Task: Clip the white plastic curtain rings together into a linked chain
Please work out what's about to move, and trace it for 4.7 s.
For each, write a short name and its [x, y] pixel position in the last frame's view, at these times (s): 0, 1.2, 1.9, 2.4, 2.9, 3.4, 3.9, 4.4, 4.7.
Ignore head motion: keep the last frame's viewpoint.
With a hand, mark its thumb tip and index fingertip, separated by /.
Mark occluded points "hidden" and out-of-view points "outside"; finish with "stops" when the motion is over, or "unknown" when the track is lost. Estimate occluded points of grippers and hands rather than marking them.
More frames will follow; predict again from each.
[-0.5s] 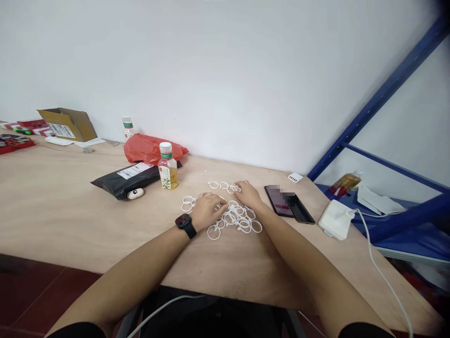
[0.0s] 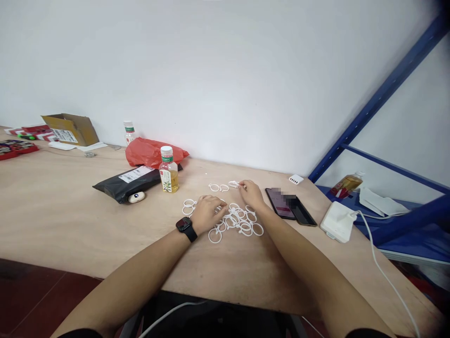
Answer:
white plastic curtain ring: [234, 184] [231, 207] [231, 210] hidden hidden hidden hidden hidden hidden
white plastic curtain ring: [224, 188] [224, 188] [224, 188] [224, 188] [227, 197] [229, 205] hidden hidden hidden
white plastic curtain ring: hidden [233, 185] [233, 185] [233, 185] [233, 185] [233, 185] [233, 185] [231, 187] [232, 199]
left hand: [227, 208]/[226, 208] [229, 208]/[233, 206] [230, 212]/[231, 212] [228, 211]/[229, 208] [225, 207]/[226, 205] [229, 208]/[229, 208] [228, 207]/[229, 204] [227, 208]/[227, 206] [228, 206]/[230, 199]
right hand: [240, 185]/[238, 185] [234, 210]/[231, 205] [234, 210]/[230, 210] [235, 192]/[230, 191] [228, 195]/[227, 196] [230, 206]/[230, 207] [234, 201]/[236, 202] [237, 187]/[235, 187] [236, 200]/[232, 198]

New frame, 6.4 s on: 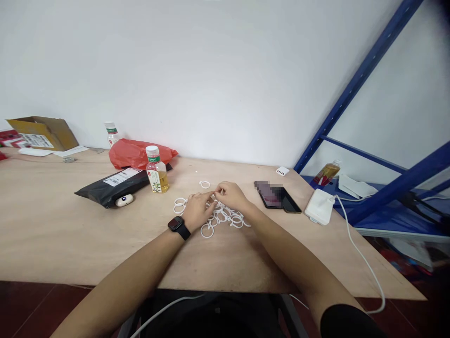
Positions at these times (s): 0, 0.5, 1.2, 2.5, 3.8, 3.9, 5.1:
white plastic curtain ring: [205, 184] [205, 185] [218, 200] hidden hidden hidden hidden
white plastic curtain ring: hidden hidden hidden hidden [216, 204] [215, 204] [240, 192]
left hand: [216, 202]/[217, 195] [213, 197]/[209, 187] [218, 202]/[219, 201] [221, 222]/[214, 196] [214, 204]/[217, 205] [214, 204]/[215, 205] [211, 203]/[210, 203]
right hand: [216, 193]/[215, 195] [205, 186]/[205, 186] [222, 200]/[218, 200] [220, 221]/[218, 199] [218, 206]/[214, 207] [217, 206]/[213, 208] [218, 207]/[211, 201]

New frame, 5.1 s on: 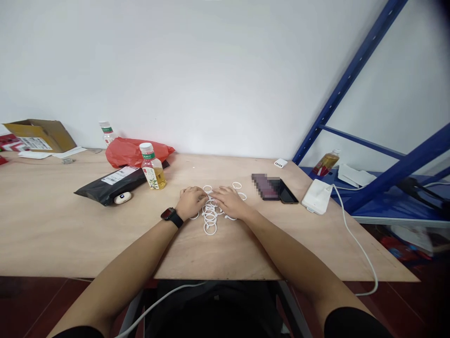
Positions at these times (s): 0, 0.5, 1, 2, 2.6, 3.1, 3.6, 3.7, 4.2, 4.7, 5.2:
white plastic curtain ring: hidden [216, 199] [215, 196] [218, 200] [220, 186] [227, 184] stops
left hand: [208, 197]/[208, 197] [211, 196]/[210, 196] [215, 199]/[216, 197] [216, 201]/[216, 203] [208, 191]/[208, 190] [207, 194]/[205, 197] [208, 195]/[209, 196] [208, 196]/[209, 196] [213, 195]/[212, 195] [215, 197]/[215, 197] [218, 201]/[218, 200]
right hand: [215, 200]/[209, 195] [218, 200]/[211, 199] [217, 198]/[212, 199] [219, 200]/[217, 204] [225, 187]/[223, 187] [228, 187]/[226, 184] [223, 195]/[219, 192] [223, 194]/[219, 192] [216, 196]/[212, 193] [218, 198]/[214, 196] [223, 199]/[218, 201]

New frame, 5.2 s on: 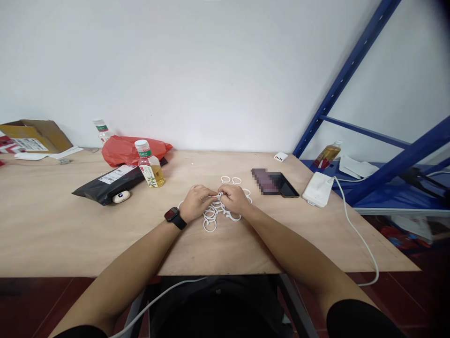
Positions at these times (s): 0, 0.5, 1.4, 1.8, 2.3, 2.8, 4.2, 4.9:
white plastic curtain ring: [219, 194] [218, 191] [225, 188] [224, 179] [216, 176] stops
white plastic curtain ring: hidden hidden hidden hidden hidden [213, 195] [219, 193] [207, 181]
left hand: [218, 198]/[218, 197] [216, 195]/[217, 194] [212, 198]/[211, 196] [213, 199]/[209, 200] [209, 199]/[206, 200] [210, 192]/[210, 194] [217, 199]/[218, 196] [209, 194]/[209, 192]
right hand: [222, 195]/[218, 197] [221, 193]/[215, 190] [229, 185]/[226, 185] [230, 178]/[227, 174] [222, 189]/[218, 187] [217, 194]/[210, 192] [223, 193]/[218, 193] [225, 191]/[218, 187]

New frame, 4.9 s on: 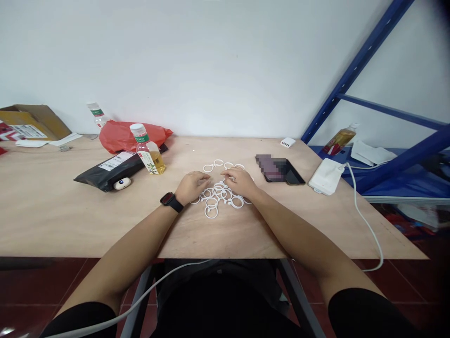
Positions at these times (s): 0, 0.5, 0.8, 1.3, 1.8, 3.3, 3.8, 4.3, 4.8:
left hand: [211, 181]/[211, 179] [215, 186]/[215, 184] [215, 183]/[216, 174] [216, 182]/[216, 183] [217, 184]/[215, 184] [215, 183]/[216, 181] [216, 186]/[217, 184] [217, 184]/[218, 182] [219, 186]/[221, 185]
right hand: [227, 178]/[220, 175] [229, 175]/[225, 175] [224, 173]/[219, 171] [220, 181]/[215, 174] [220, 183]/[214, 180] [232, 173]/[225, 171] [225, 183]/[221, 183] [219, 183]/[215, 184] [221, 186]/[219, 187]

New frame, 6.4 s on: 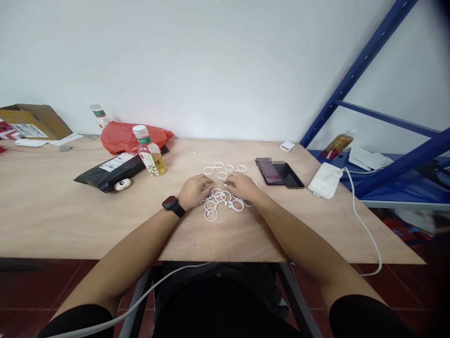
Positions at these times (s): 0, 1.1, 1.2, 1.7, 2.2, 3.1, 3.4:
left hand: [214, 186]/[215, 184] [211, 187]/[215, 189] [211, 188]/[215, 190] [204, 180]/[208, 177] [208, 190]/[206, 191] [211, 182]/[216, 175] [209, 183]/[216, 177]
right hand: [230, 184]/[224, 183] [216, 188]/[214, 191] [215, 189]/[213, 192] [229, 175]/[226, 173] [221, 184]/[218, 182] [220, 184]/[220, 185] [220, 186]/[219, 187]

